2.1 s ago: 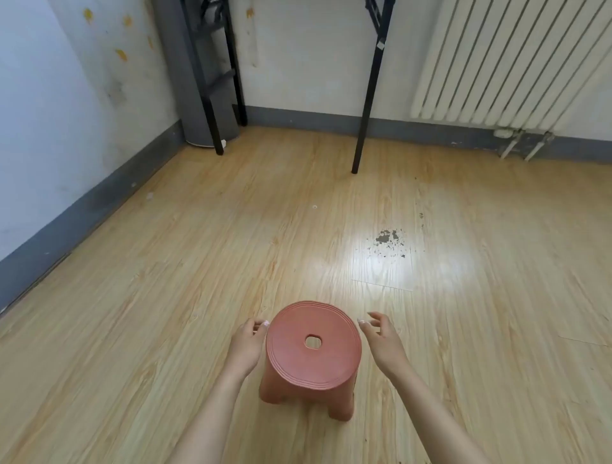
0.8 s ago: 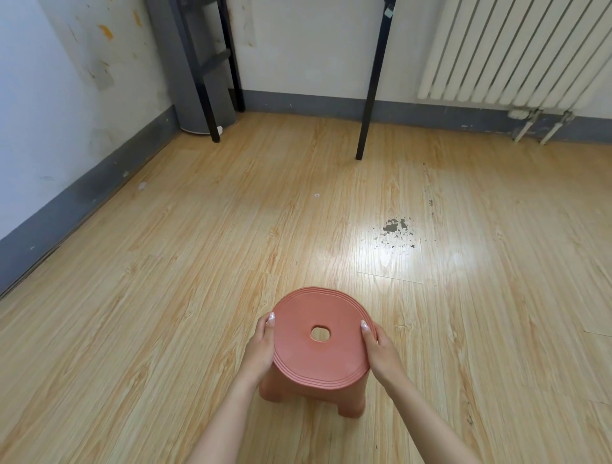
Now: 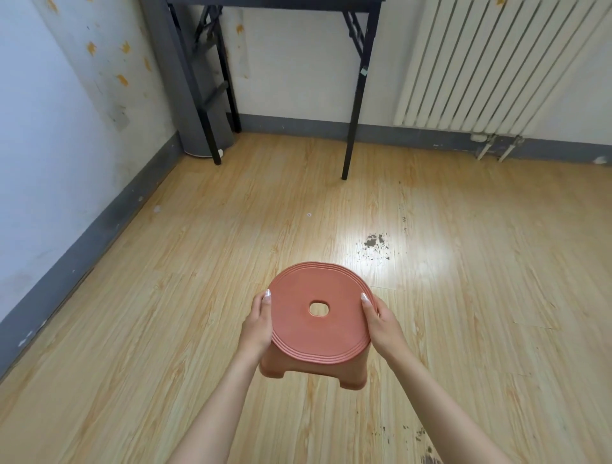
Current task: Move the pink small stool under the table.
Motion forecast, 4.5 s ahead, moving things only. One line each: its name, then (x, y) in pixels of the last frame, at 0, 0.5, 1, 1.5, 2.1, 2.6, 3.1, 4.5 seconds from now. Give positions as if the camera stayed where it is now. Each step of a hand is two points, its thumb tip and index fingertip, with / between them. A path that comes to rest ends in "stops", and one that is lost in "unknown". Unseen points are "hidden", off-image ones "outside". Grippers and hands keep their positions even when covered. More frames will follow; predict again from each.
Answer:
small pink plastic stool: (318, 322) (319, 239) (331, 44) outside outside outside outside (161, 129)
left hand: (266, 292)/(269, 287) (242, 196)/(249, 202) (215, 11)/(224, 48) outside outside outside outside (135, 119)/(141, 127)
right hand: (363, 294)/(356, 289) (387, 204)/(374, 201) (418, 6)/(393, 31) outside outside outside outside (185, 118)/(195, 128)

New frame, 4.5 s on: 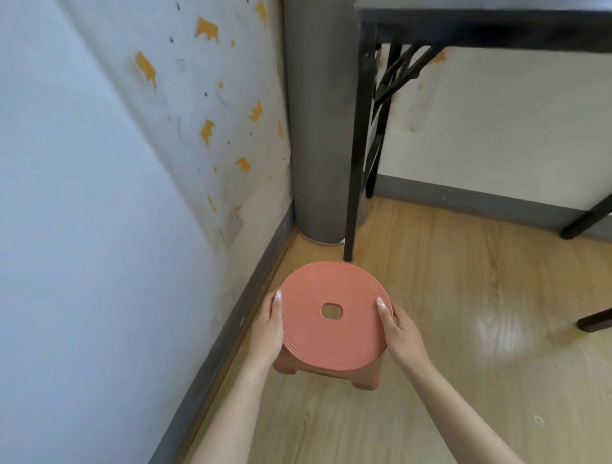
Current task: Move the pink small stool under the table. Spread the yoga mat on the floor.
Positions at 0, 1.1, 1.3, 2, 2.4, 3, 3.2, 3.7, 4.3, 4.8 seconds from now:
small pink plastic stool: (332, 323) (335, 341) (335, 340) (338, 344) stops
left hand: (278, 290)/(280, 286) (298, 320)/(299, 315) (300, 316)/(301, 313) (303, 318)/(305, 313) (305, 318)/(306, 314) (312, 305)/(305, 299) (307, 294)/(307, 289) (292, 269)/(299, 269) (191, 75)/(220, 86) outside
right hand: (378, 296)/(379, 292) (371, 330)/(370, 322) (372, 329)/(369, 322) (374, 334)/(371, 328) (372, 330)/(373, 327) (366, 315)/(372, 300) (365, 307)/(373, 291) (361, 262)/(369, 243) (354, 4)/(351, 23) outside

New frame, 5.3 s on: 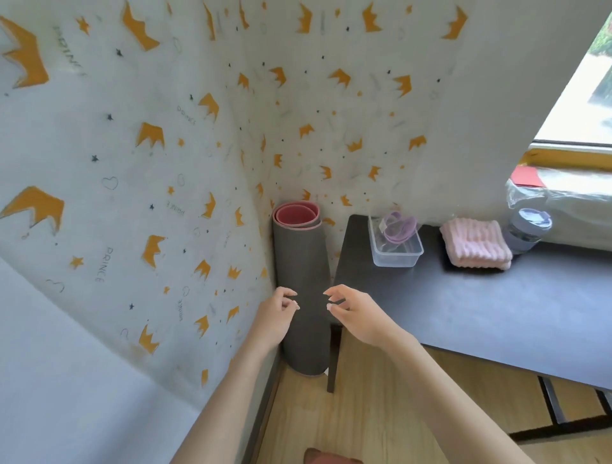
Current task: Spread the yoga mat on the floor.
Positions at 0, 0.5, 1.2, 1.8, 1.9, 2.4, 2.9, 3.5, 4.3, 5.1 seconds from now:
pink and gray yoga mat: (302, 282) (302, 282) (302, 282) (294, 286) (293, 292) (292, 306) (287, 317) (283, 306) (286, 332) (310, 414)
left hand: (292, 299)/(297, 295) (306, 242)/(304, 236) (307, 239)/(290, 217) (301, 240)/(294, 227) (300, 243)/(294, 234) (303, 262)/(299, 261) (288, 272)/(292, 267) (280, 264)/(283, 259) (266, 296)/(270, 288) outside
right hand: (330, 302)/(325, 290) (343, 243)/(336, 237) (332, 225)/(328, 215) (341, 233)/(335, 226) (338, 233)/(331, 226) (316, 255)/(309, 235) (310, 267)/(298, 245) (296, 264)/(286, 251) (272, 302)/(286, 286) outside

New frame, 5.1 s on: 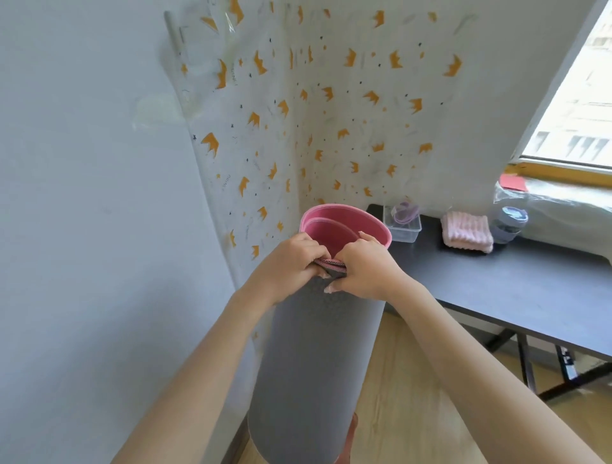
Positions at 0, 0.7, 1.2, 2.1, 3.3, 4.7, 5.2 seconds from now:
pink and gray yoga mat: (318, 337) outside hidden hidden hidden hidden hidden
left hand: (323, 269)/(326, 262) outside/(482, 454) outside unknown
right hand: (321, 281)/(340, 275) outside/(480, 455) outside unknown

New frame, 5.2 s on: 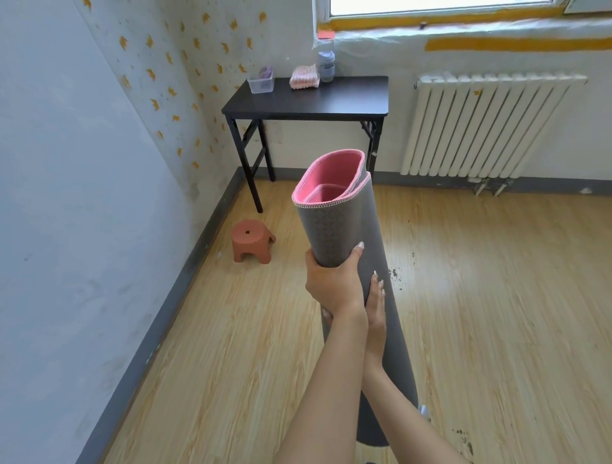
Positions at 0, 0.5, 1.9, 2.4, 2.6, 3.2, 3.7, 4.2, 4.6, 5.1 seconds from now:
pink and gray yoga mat: (354, 292) (347, 305) (320, 321) (336, 325) (339, 324) (346, 334) (352, 343) stops
left hand: (362, 245)/(334, 245) (376, 257)/(329, 233) (308, 354)/(297, 341) (325, 361)/(314, 341) (326, 354)/(320, 340) (336, 357)/(331, 349) (347, 352)/(342, 344) (340, 348)/(338, 349) (310, 371)/(297, 373) (306, 367)/(302, 368)
right hand: (336, 303)/(378, 273) (353, 288)/(363, 273) (324, 298)/(331, 287) (344, 297)/(348, 291) (348, 296)/(351, 290) (354, 305)/(362, 300) (340, 346)/(354, 325) (329, 376)/(346, 355) (350, 352)/(369, 335) (359, 351)/(383, 339)

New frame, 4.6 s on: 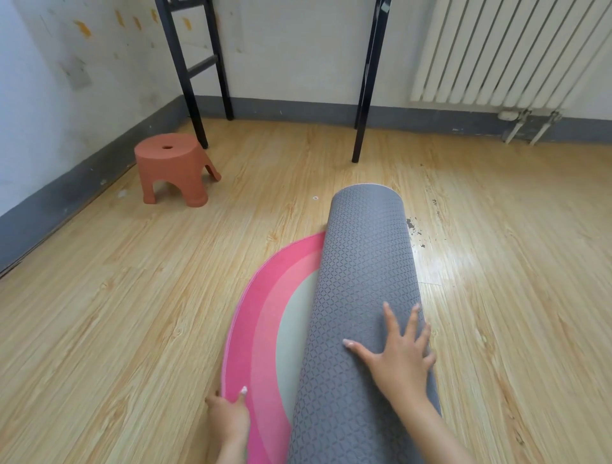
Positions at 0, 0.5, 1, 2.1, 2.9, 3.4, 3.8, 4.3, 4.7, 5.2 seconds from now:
pink and gray yoga mat: (349, 330) (349, 324) (331, 325) (306, 324) (311, 326) (319, 330) (329, 335) (347, 348) (364, 356) (382, 358)
left hand: (248, 393)/(217, 397) (237, 382)/(231, 385) (231, 350)/(233, 360) (203, 335)/(195, 333) (281, 324)/(276, 307) (302, 324)/(293, 304) (341, 338)/(329, 311) (406, 369)/(393, 329) (387, 355)/(370, 326) (436, 379)/(398, 336)
right hand: (344, 339)/(387, 301) (366, 335)/(414, 314) (349, 311)/(395, 296) (322, 299)/(366, 284) (338, 303)/(377, 288) (355, 299)/(382, 287) (348, 302)/(373, 273) (388, 315)/(400, 290) (438, 333)/(439, 310) (499, 359)/(500, 341)

